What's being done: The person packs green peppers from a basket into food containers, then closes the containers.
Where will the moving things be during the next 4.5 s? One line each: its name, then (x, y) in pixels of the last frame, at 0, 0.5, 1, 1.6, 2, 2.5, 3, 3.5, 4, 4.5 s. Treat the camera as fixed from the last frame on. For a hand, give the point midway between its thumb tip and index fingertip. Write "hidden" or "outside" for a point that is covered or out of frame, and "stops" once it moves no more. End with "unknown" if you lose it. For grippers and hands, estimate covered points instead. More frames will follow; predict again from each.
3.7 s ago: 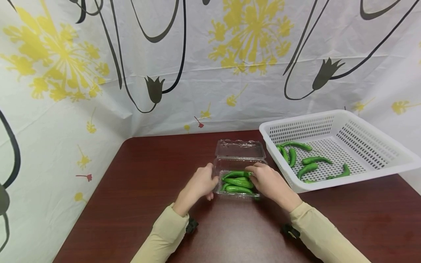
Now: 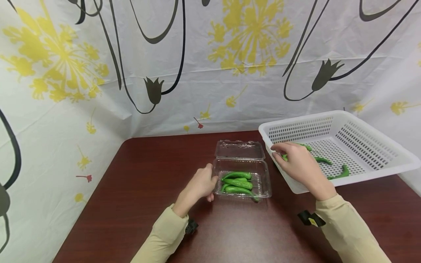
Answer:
right hand: (276, 151) (278, 151) (280, 152) (282, 153) (285, 153) (288, 152) (292, 150) (295, 150) (298, 151) (301, 152)

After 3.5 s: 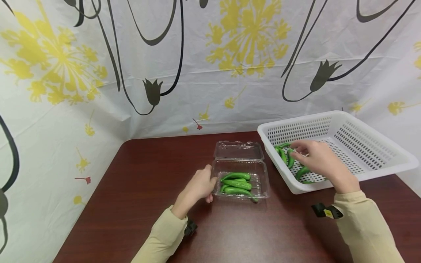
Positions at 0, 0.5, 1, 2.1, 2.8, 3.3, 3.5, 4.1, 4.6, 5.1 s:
right hand: (294, 151) (297, 151) (300, 153) (303, 160) (305, 165) (307, 166) (307, 167) (308, 169) stops

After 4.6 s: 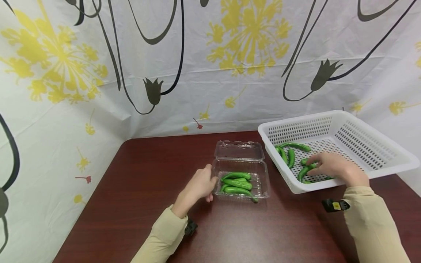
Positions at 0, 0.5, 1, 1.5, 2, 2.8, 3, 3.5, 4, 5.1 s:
curved green pepper: (305, 170) (305, 170) (306, 170) (308, 174) (313, 170) (317, 163) (318, 163) (319, 160) (320, 155) (316, 145)
right hand: (309, 170) (309, 171) (309, 172) (308, 171) (313, 164) (318, 153) (318, 152) (320, 149) (320, 146) (317, 142)

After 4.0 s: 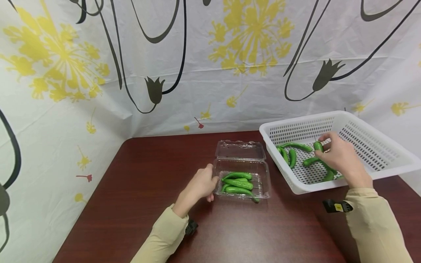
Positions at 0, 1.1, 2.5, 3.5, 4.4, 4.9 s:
curved green pepper: (322, 156) (318, 145) (308, 144) (300, 146) (293, 148) (289, 151)
right hand: (322, 147) (319, 143) (310, 144) (302, 146) (293, 149) (286, 151)

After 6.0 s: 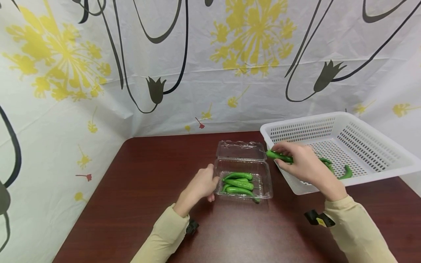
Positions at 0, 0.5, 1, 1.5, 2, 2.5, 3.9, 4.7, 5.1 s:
curved green pepper: (279, 156) (274, 160) (269, 163) (264, 166) (261, 169) (256, 172) (248, 182) (245, 186) (244, 187)
right hand: (278, 156) (273, 159) (269, 162) (265, 165) (261, 167) (257, 171) (249, 182) (248, 186) (246, 188)

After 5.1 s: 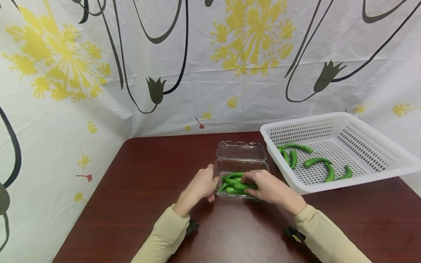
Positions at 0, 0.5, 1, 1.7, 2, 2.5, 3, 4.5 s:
right hand: (247, 188) (246, 188) (245, 185) (247, 185) (247, 186) (248, 185) (250, 181) (258, 169)

